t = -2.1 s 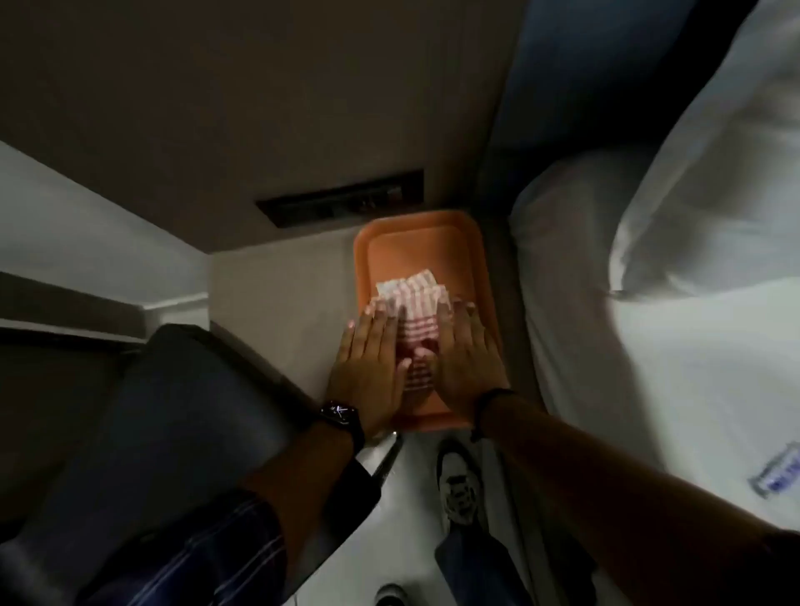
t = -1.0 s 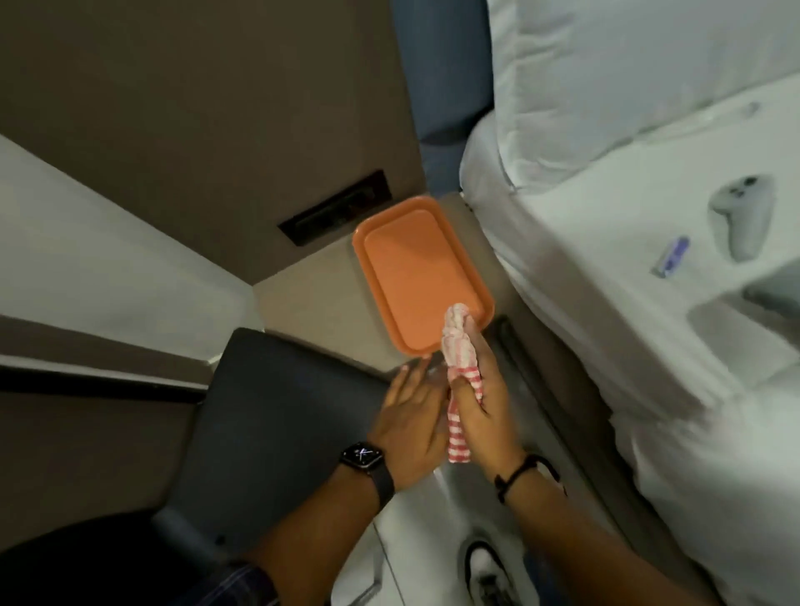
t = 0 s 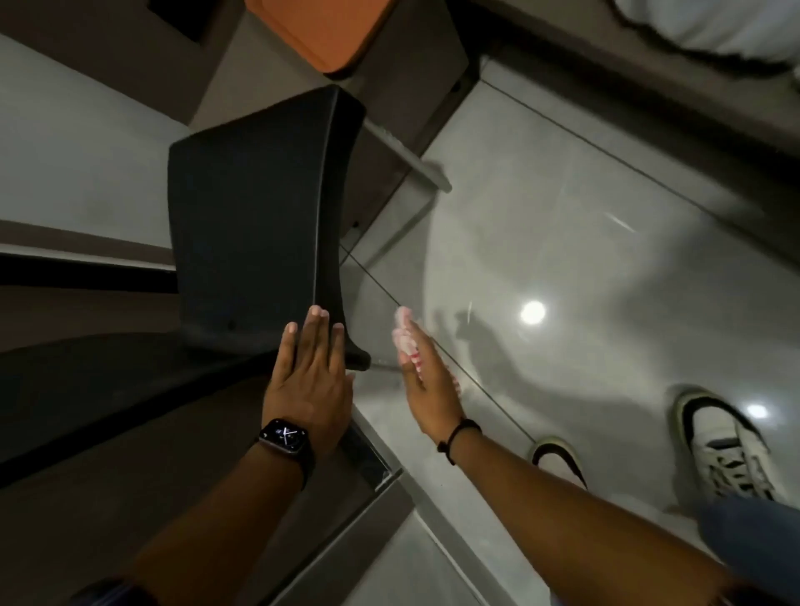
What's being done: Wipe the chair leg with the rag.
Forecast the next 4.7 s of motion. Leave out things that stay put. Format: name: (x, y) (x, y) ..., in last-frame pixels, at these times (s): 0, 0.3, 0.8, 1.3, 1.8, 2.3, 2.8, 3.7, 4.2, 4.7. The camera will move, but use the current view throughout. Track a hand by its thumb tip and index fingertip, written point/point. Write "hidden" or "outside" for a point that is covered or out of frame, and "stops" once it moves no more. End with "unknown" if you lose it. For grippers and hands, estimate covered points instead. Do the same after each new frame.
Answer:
red and white checked rag: (411, 347) (379, 356) (396, 350) (390, 345) (393, 355) (384, 353) (381, 349) (404, 357) (425, 365) (431, 376)
left hand: (356, 368)/(338, 314) (341, 367)/(337, 322) (349, 372)/(351, 327) (365, 365)/(358, 324) (359, 364)/(357, 322) (354, 365)/(359, 319) (355, 363)/(362, 313) (355, 359)/(359, 321) (352, 361)/(362, 311) (348, 360)/(359, 309)
right hand: (398, 355)/(403, 312) (361, 353)/(357, 333) (370, 352)/(366, 327) (372, 367)/(375, 341) (369, 346)/(356, 334) (368, 349)/(355, 337) (362, 352)/(361, 343) (382, 351)/(373, 344) (414, 351)/(397, 357) (421, 356)/(410, 363)

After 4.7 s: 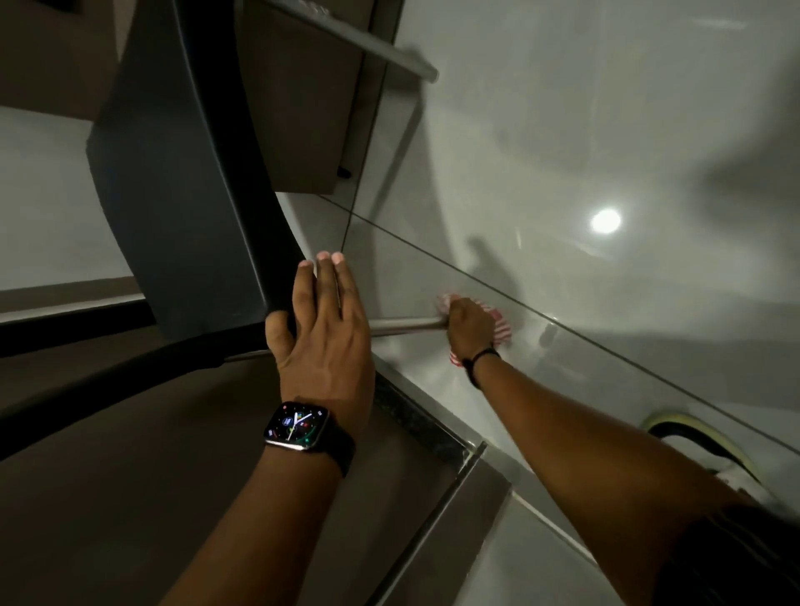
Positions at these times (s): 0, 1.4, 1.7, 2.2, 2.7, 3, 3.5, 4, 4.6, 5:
red and white checked rag: (481, 324) (335, 7) outside (333, 5) (372, 32) outside outside outside (335, 9) outside
left hand: (336, 332)/(325, 256) outside outside outside outside outside outside outside outside outside
right hand: (458, 301)/(450, 315) outside/(331, 14) outside outside/(316, 4) (360, 11)/(367, 20) outside outside outside (316, 5)/(308, 12) outside

